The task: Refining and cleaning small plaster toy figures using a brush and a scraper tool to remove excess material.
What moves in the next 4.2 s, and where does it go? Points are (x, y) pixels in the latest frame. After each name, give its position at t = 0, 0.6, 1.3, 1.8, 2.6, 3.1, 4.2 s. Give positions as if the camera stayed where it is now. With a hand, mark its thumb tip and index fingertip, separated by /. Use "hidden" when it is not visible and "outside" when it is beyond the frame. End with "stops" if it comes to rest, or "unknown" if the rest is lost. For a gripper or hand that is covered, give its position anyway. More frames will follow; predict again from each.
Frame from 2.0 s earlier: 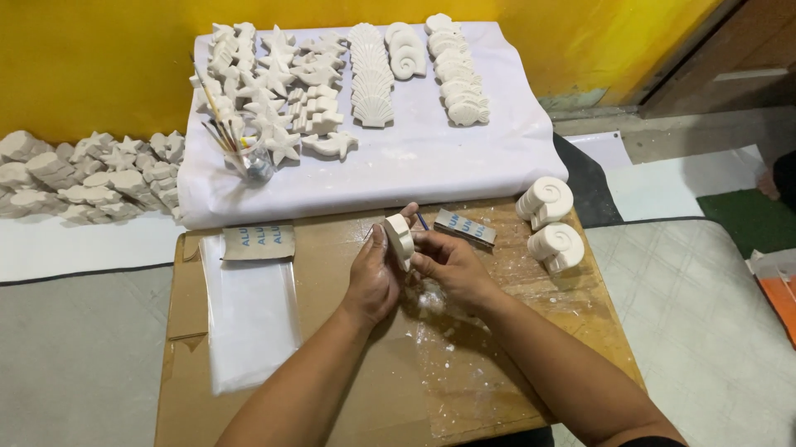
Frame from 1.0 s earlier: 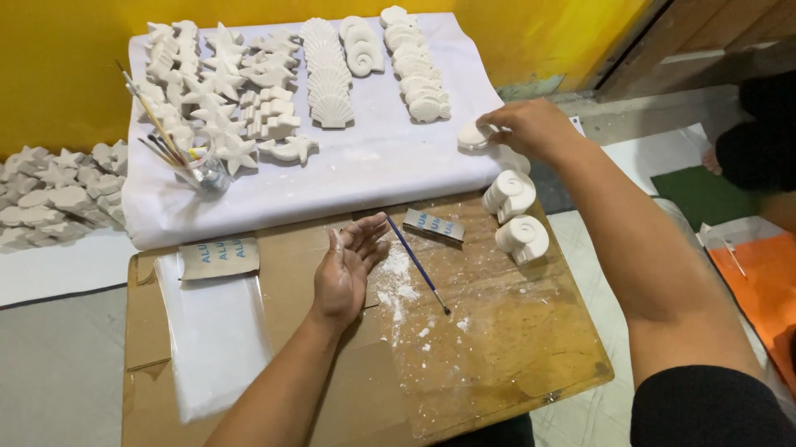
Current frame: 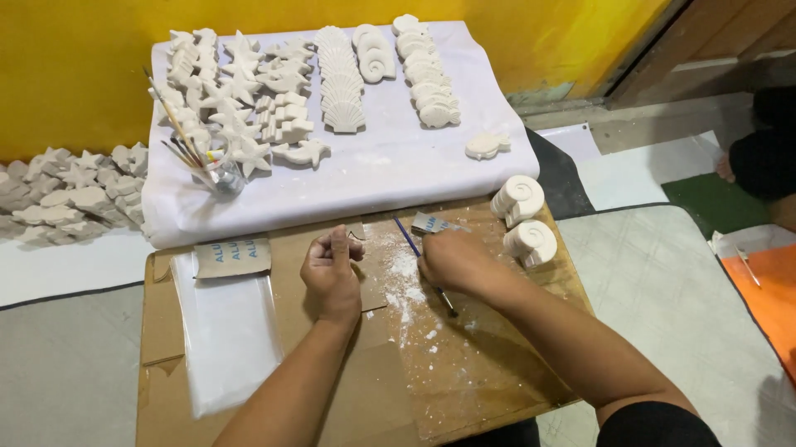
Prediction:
white plaster fish figure: (438, 115) (430, 106) (406, 133) (387, 225) (369, 227) (363, 236) (367, 236)
left hand: (340, 229)/(348, 237) (341, 228)/(360, 247) (345, 227)/(361, 229) (357, 238)/(381, 219) (344, 231)/(373, 211) (333, 228)/(378, 213) (347, 233)/(373, 219)
right hand: (423, 262)/(435, 263) (416, 123)/(444, 94) (414, 127)/(416, 114) (410, 215)/(411, 205) (413, 221)/(413, 231) (439, 237)/(447, 219) (431, 209)/(429, 217)

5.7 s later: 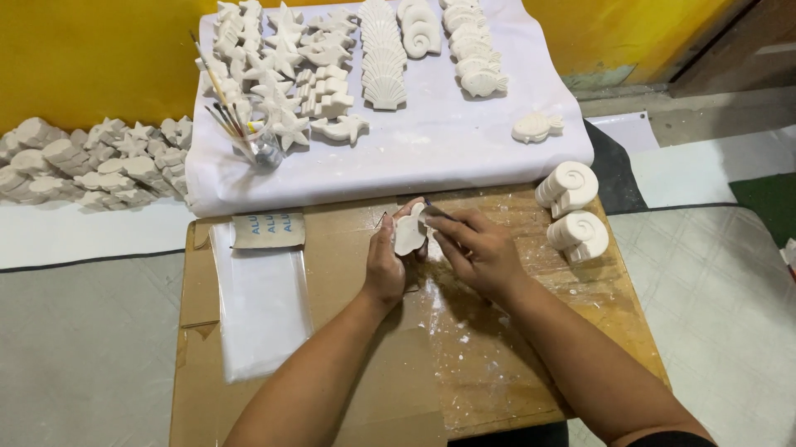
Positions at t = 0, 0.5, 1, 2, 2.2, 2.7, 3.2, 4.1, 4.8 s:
folded gray sandpaper strip: (439, 220) (425, 243) (433, 226) (427, 238) (430, 230) (451, 218) (431, 232) (431, 232) (442, 219)
left hand: (385, 221)/(418, 202) (383, 216)/(418, 195) (384, 222)/(416, 202) (388, 223)/(422, 203) (388, 225)/(422, 207) (388, 226)/(422, 211) (390, 225)/(423, 208) (392, 226)/(427, 211) (391, 229)/(426, 216)
right hand: (436, 233)/(427, 226) (423, 258)/(416, 251) (434, 244)/(426, 235) (428, 255)/(419, 247) (432, 247)/(425, 237) (445, 235)/(441, 228) (435, 249)/(428, 239) (433, 249)/(426, 239) (443, 235)/(438, 229)

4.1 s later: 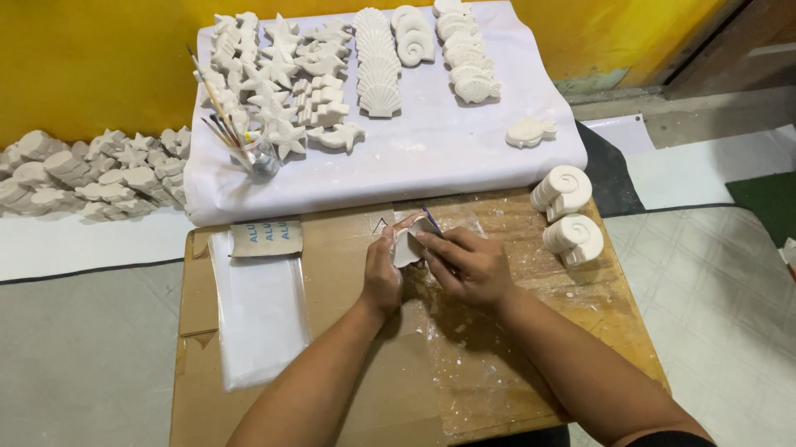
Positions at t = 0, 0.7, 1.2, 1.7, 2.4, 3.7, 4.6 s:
folded gray sandpaper strip: (424, 235) (435, 222) (428, 230) (421, 237) (437, 226) stops
right hand: (427, 251)/(419, 242) (436, 237)/(432, 232) (433, 246)/(427, 240) (430, 252)/(423, 246) (437, 246)/(431, 241) stops

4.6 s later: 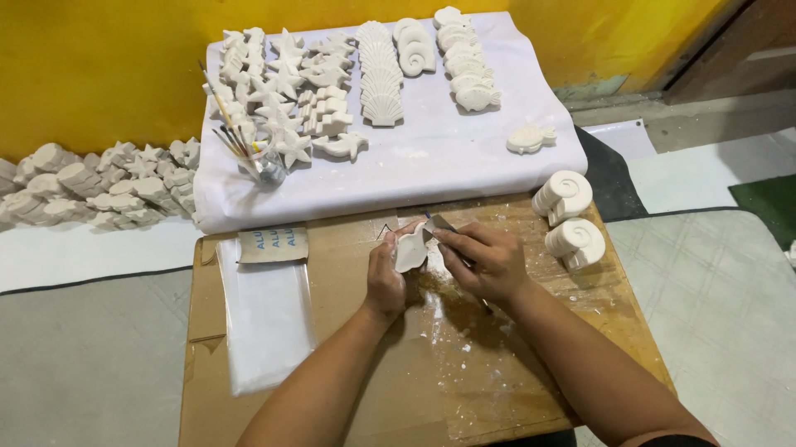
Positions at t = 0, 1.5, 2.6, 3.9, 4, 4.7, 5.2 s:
white plaster fish figure: (410, 248) (404, 247) (403, 245) (402, 238) (400, 237) stops
folded gray sandpaper strip: (439, 228) (435, 236) (425, 243) (413, 262) (418, 253) (424, 243) (420, 251)
left hand: (387, 240)/(421, 226) (381, 238)/(414, 218) (377, 235)/(411, 215) (381, 238)/(403, 210) stops
right hand: (443, 244)/(438, 241) (442, 252)/(437, 250) (438, 264)/(431, 260) (420, 280)/(413, 275) (426, 272)/(423, 268) (431, 265)/(426, 260) (426, 271)/(423, 267)

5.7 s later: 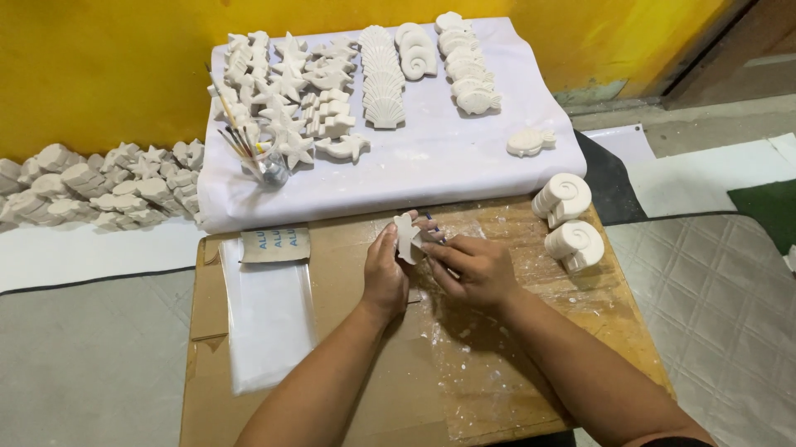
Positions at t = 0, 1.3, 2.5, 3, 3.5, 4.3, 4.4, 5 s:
white plaster fish figure: (405, 237) (402, 233) (418, 223) (415, 224) (414, 223) (418, 224) (417, 224) (422, 228)
folded gray sandpaper strip: (427, 242) (421, 244) (457, 214) (441, 222) (437, 224) (442, 241) stops
right hand: (433, 259)/(429, 255) (431, 261)/(423, 256) (447, 234)/(450, 212) (439, 239)/(435, 230) (438, 243)/(434, 235) (432, 254)/(436, 227) (430, 261)/(434, 233) (430, 262)/(433, 232)

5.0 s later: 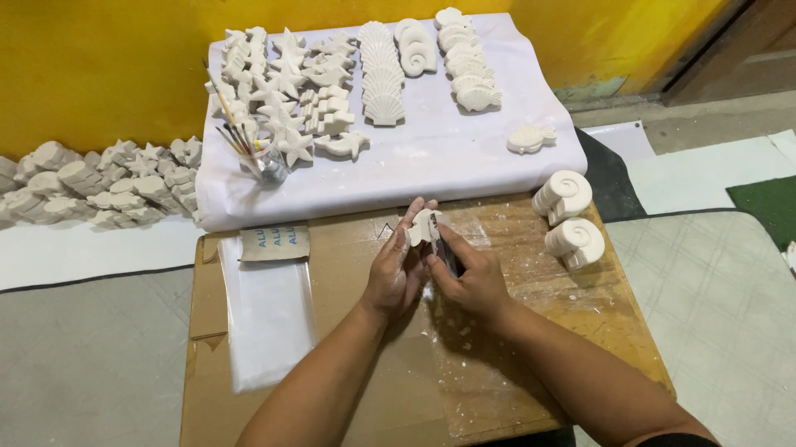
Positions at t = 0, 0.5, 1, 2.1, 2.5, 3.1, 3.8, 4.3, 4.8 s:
folded gray sandpaper strip: (442, 245) (444, 245) (432, 244) (424, 239) (429, 231) (421, 241) (423, 234) (419, 239) (438, 226)
right hand: (430, 261)/(433, 231) (432, 259)/(435, 228) (427, 274)/(425, 242) (425, 268)/(418, 245) (431, 264)/(424, 236) (426, 275)/(416, 248) (424, 268)/(415, 242) (429, 272)/(416, 246) (441, 254)/(433, 227)

